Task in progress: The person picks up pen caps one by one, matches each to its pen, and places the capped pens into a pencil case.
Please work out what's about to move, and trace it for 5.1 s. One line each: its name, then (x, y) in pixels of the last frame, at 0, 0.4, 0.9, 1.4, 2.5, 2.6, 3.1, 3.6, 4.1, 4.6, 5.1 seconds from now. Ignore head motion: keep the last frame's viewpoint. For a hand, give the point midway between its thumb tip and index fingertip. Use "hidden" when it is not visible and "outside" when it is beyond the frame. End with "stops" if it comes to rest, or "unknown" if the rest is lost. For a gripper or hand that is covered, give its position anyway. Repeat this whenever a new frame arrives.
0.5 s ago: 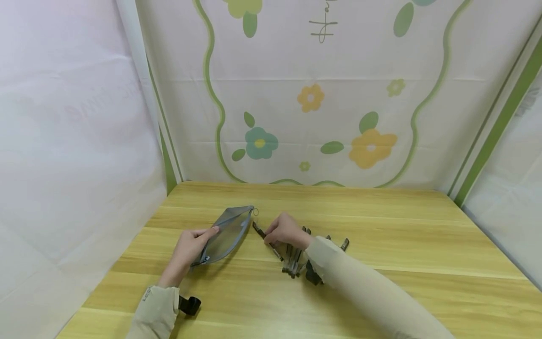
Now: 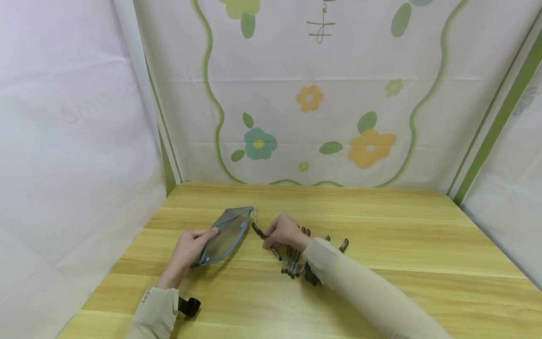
gray mesh pencil case: (224, 236) (224, 236) (224, 236) (227, 232) (240, 235) stops
black capped pen: (267, 242) (268, 240) (269, 231) (266, 227) (258, 225) (255, 227) (256, 232) hidden hidden hidden hidden
left hand: (216, 232) (215, 232) (215, 232) (218, 233) (233, 232) (234, 235) (236, 236) (234, 234) (225, 242) stops
right hand: (263, 243) (264, 240) (267, 232) (265, 227) (256, 225) (255, 226) (254, 233) (262, 223) (294, 230) (292, 232) (283, 233)

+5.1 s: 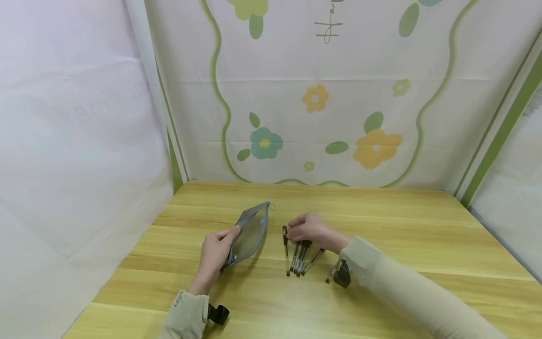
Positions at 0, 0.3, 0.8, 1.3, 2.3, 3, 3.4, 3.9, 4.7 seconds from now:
black capped pen: (286, 250) (281, 252) (278, 253) (278, 249) (277, 249) (277, 243) (275, 240) (274, 237) (273, 235)
right hand: (288, 232) (281, 236) (273, 244) (274, 250) (274, 249) (275, 244) (274, 240) (273, 239) (271, 236)

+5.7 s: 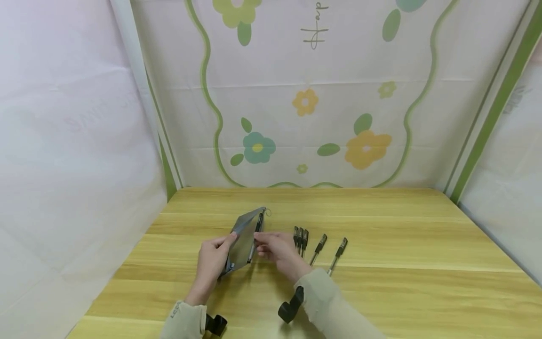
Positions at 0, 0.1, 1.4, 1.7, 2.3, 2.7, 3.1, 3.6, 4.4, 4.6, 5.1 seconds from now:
black capped pen: (295, 243) (295, 243) (294, 250) (293, 251) (284, 250) (282, 250) (282, 249) (281, 248) (282, 241) (279, 241) (274, 237)
left hand: (236, 242) (236, 243) (235, 241) (228, 247) (232, 241) (229, 233) stops
right hand: (253, 238) (253, 237) (297, 235) (296, 233) (281, 239) (278, 248) (278, 248) (278, 250) (279, 240) (278, 239) (274, 234)

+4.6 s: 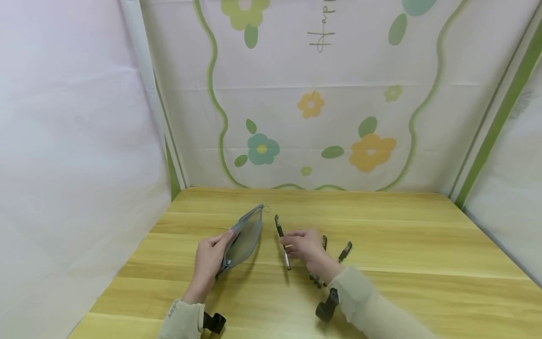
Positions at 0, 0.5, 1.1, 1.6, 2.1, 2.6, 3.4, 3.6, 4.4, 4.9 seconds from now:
black capped pen: (283, 242) (278, 238) (268, 237) (261, 245) hidden hidden hidden hidden hidden hidden
left hand: (233, 236) (234, 236) (240, 241) (241, 248) (236, 249) (233, 249) (238, 247) (240, 246) (241, 240) (239, 246)
right hand: (281, 240) (277, 235) (267, 234) (258, 242) (281, 235) (310, 240) (301, 243) (296, 247) (290, 254) (294, 254)

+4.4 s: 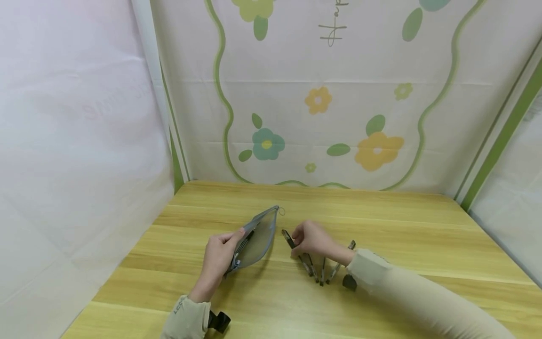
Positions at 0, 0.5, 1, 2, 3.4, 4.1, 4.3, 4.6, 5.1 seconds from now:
black capped pen: (297, 252) (301, 252) (301, 252) (295, 255) (295, 243) (287, 234) (278, 236) (269, 238) hidden
left hand: (245, 236) (243, 242) (245, 237) (243, 241) (243, 238) (237, 246) (238, 245) (239, 246) (244, 243)
right hand: (294, 251) (298, 252) (296, 252) (294, 255) (295, 242) (287, 234) (279, 237) (269, 237) (272, 233)

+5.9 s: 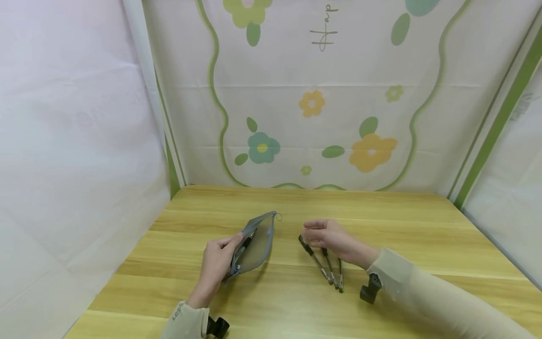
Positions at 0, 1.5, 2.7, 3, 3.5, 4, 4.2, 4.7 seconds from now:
black capped pen: (315, 259) (311, 269) (308, 267) (307, 267) (299, 263) (289, 250) (282, 246) (271, 244)
right hand: (305, 232) (305, 265) (303, 268) (302, 267) (295, 260) (287, 246) (281, 243) (272, 242)

